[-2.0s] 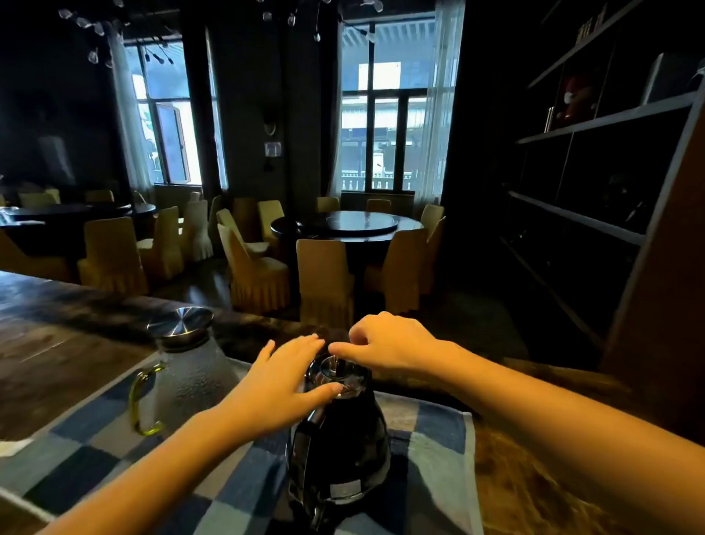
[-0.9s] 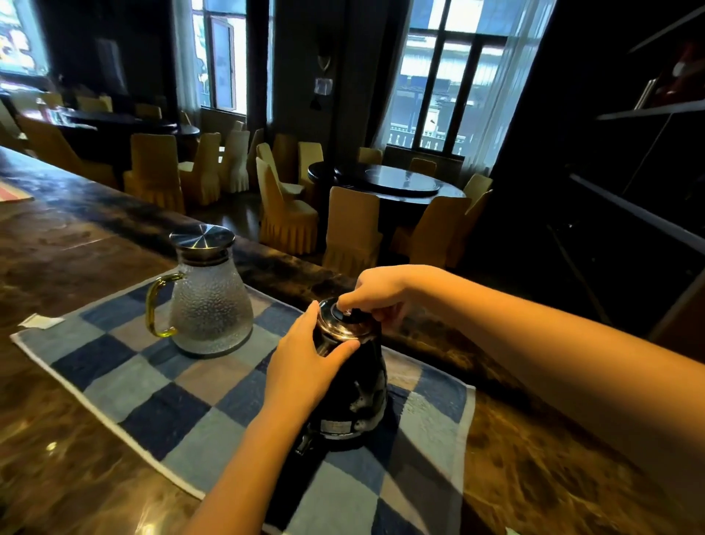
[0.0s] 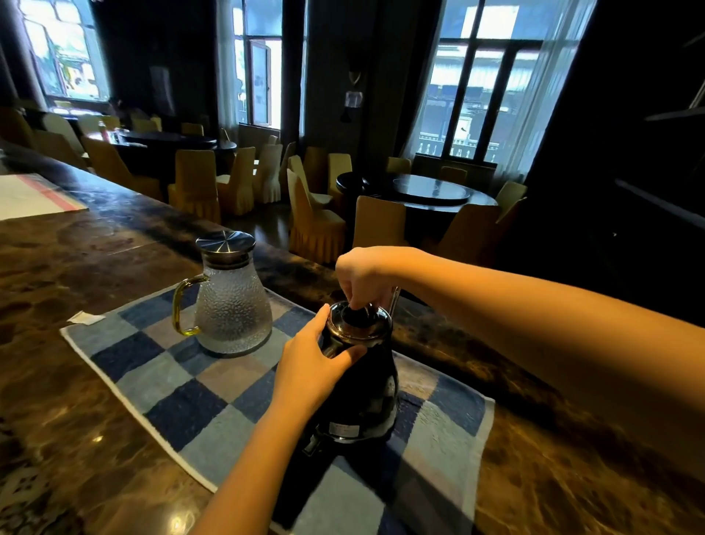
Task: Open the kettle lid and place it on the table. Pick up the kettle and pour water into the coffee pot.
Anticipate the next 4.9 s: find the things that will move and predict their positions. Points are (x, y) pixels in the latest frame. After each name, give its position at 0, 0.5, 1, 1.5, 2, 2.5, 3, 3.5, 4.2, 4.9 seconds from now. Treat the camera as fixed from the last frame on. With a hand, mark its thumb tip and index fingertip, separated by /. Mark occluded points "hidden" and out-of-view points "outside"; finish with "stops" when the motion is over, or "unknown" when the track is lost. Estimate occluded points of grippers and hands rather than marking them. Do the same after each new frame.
small round metal lid with knob: (359, 321) (359, 323) (359, 321) (360, 322) (370, 306) (417, 317) (496, 403) (544, 445) (536, 442) (536, 442)
left hand: (363, 345)/(343, 302) (365, 344)/(336, 298) (365, 342)/(343, 300) (365, 344)/(330, 297) (363, 344)/(332, 296) (363, 346)/(330, 298) (364, 341)/(343, 304) (366, 344)/(349, 309) (363, 339)/(341, 301) (171, 301)/(168, 251)
right hand: (351, 304)/(355, 303) (350, 306)/(343, 297) (354, 303)/(352, 298) (352, 307)/(355, 305) (375, 286)/(370, 294) (416, 308)/(419, 304) (494, 392)/(496, 384) (543, 434)/(546, 424) (409, 318)/(415, 286) (223, 291)/(256, 246)

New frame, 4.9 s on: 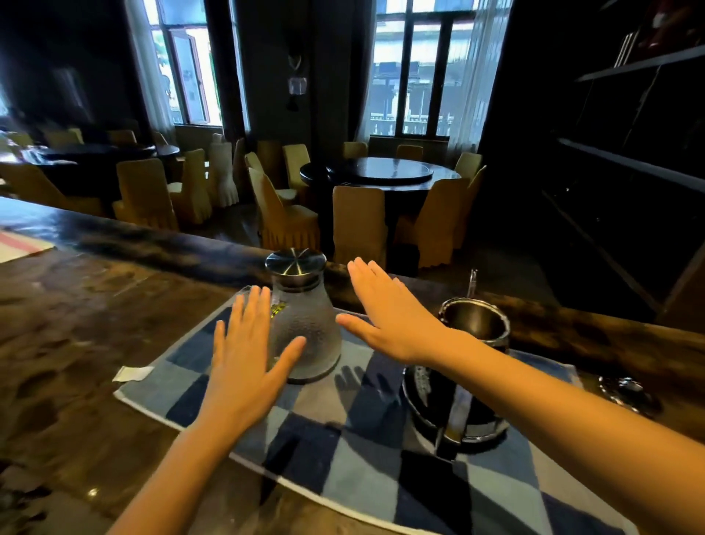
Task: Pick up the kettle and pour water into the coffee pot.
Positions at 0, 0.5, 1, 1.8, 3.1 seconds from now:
textured glass pitcher with yellow handle: (303, 321) (303, 321) (301, 313) (313, 273) (594, 280)
left hand: (300, 339)/(263, 284) (253, 304)/(258, 309) (281, 305)/(280, 302) (307, 280)/(281, 247) (658, 265)/(551, 285)
right hand: (337, 316)/(348, 261) (285, 318)/(287, 327) (304, 306)/(293, 332) (340, 224)/(354, 243) (556, 205)/(583, 213)

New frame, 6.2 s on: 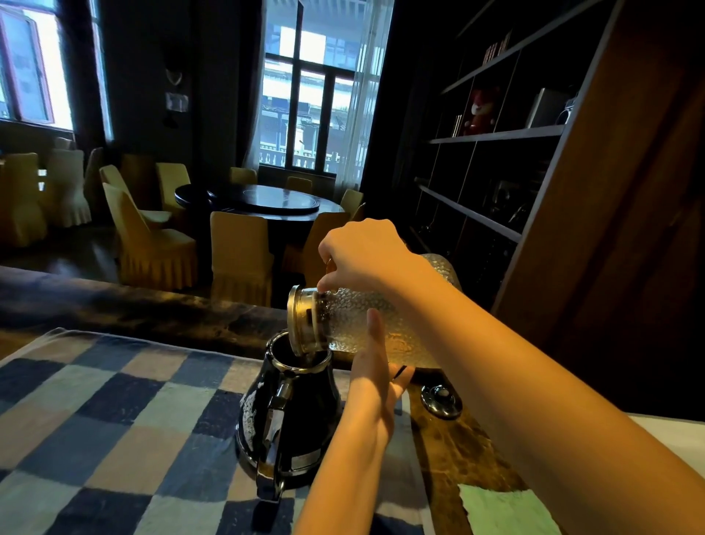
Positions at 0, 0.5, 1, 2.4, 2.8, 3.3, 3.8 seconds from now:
textured glass pitcher with yellow handle: (377, 318) (379, 323) (385, 347) (330, 289) (224, 282) (156, 337) (144, 365)
right hand: (310, 279)/(330, 260) (318, 279)/(340, 265) (328, 295)/(358, 284) (394, 235)/(381, 247) (231, 235)/(226, 237) (116, 305)/(124, 309) (66, 371)/(79, 348)

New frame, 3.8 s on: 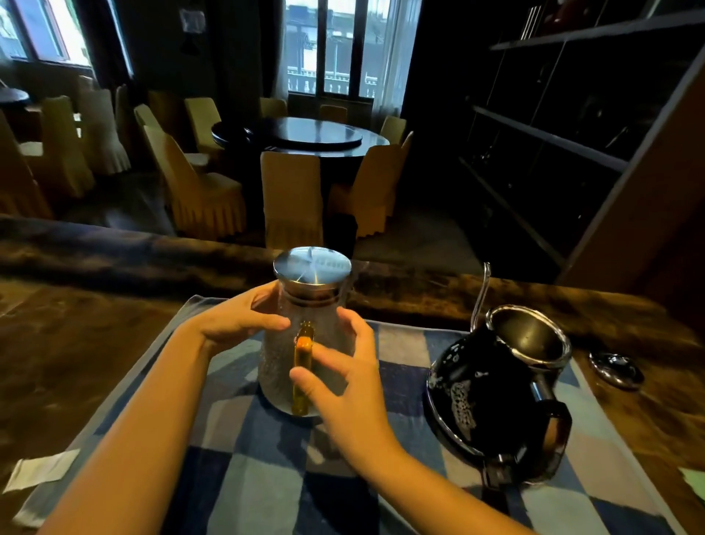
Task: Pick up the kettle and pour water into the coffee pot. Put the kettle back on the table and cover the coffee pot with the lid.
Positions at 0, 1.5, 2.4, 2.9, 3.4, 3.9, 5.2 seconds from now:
small round metal lid with knob: (616, 370) (616, 370) (604, 364) (597, 361) (598, 303) (560, 335) (523, 334)
left hand: (293, 338)/(312, 289) (566, 353)/(496, 256) (556, 361)/(520, 325) (553, 361)/(503, 318) (557, 359)/(504, 313) (553, 360)/(491, 311) (556, 356)/(487, 316)
right hand: (290, 368)/(291, 340) (512, 355)/(501, 274) (580, 360)/(590, 328) (584, 373)/(578, 346) (581, 323)/(578, 288) (552, 357)/(524, 312) (528, 337)/(509, 310)

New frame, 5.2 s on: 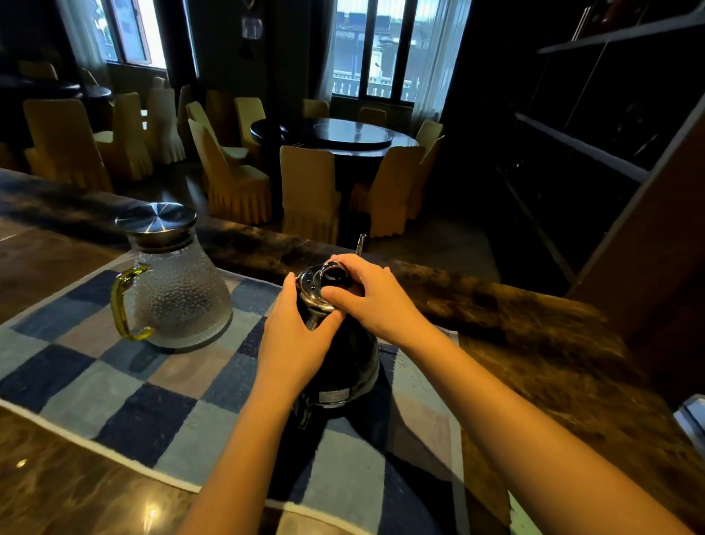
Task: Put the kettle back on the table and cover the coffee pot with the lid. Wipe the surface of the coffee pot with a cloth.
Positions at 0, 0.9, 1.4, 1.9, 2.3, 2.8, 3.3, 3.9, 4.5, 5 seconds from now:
small round metal lid with knob: (325, 285) (331, 288) (330, 287) (349, 280) stops
small green cleaning cloth: (521, 520) (521, 520) (521, 520) (521, 520) outside (562, 343) (409, 329) (390, 312) (420, 351) (406, 341)
left hand: (341, 305)/(297, 266) (340, 309)/(323, 285) (346, 307)/(310, 273) (369, 297)/(326, 281) (384, 310)/(345, 243) (362, 263)/(352, 244) (371, 258)/(355, 244) (372, 285)/(349, 246) (368, 293)/(332, 250) (362, 284)/(333, 249)
right hand: (323, 286)/(323, 264) (327, 266)/(334, 278) (324, 257)/(333, 278) (471, 383)/(460, 363) (547, 515)/(533, 457) (516, 330)/(515, 314) (377, 305)/(370, 307) (367, 292)/(348, 287) (350, 366)/(378, 332) (361, 315)/(363, 290)

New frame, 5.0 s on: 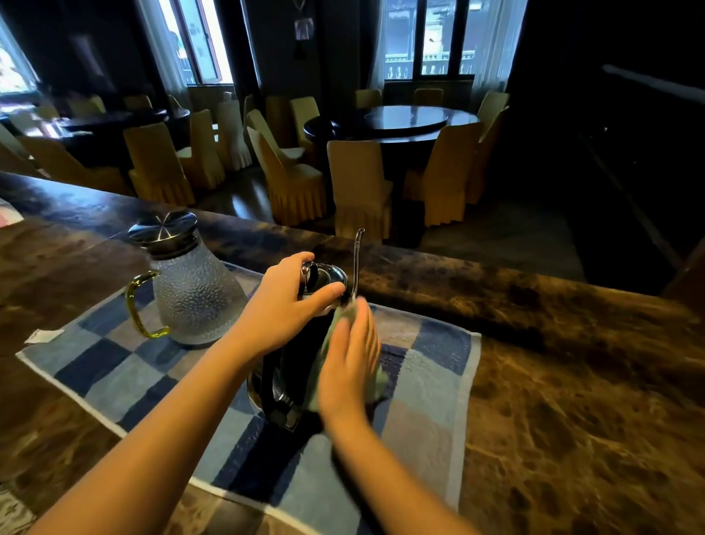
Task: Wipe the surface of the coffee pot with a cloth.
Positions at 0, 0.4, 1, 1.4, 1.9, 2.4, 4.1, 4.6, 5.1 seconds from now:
small green cleaning cloth: (342, 355) (359, 362) (344, 296) (348, 337) (328, 342) (340, 338) (340, 342) (347, 337) (341, 331)
left hand: (340, 286)/(317, 248) (343, 285)/(320, 251) (341, 288)/(318, 251) (340, 284)/(317, 251) (340, 284)/(313, 245) (332, 270)/(312, 245) (322, 248)/(314, 265) (326, 275)/(311, 245) (322, 273)/(310, 244)
right hand: (339, 319)/(352, 291) (346, 322)/(360, 293) (357, 257)/(329, 255) (356, 286)/(348, 268) (343, 315)/(349, 280) (342, 323)/(347, 280) (367, 296)/(347, 280) (367, 297)/(341, 295) (365, 286)/(343, 278)

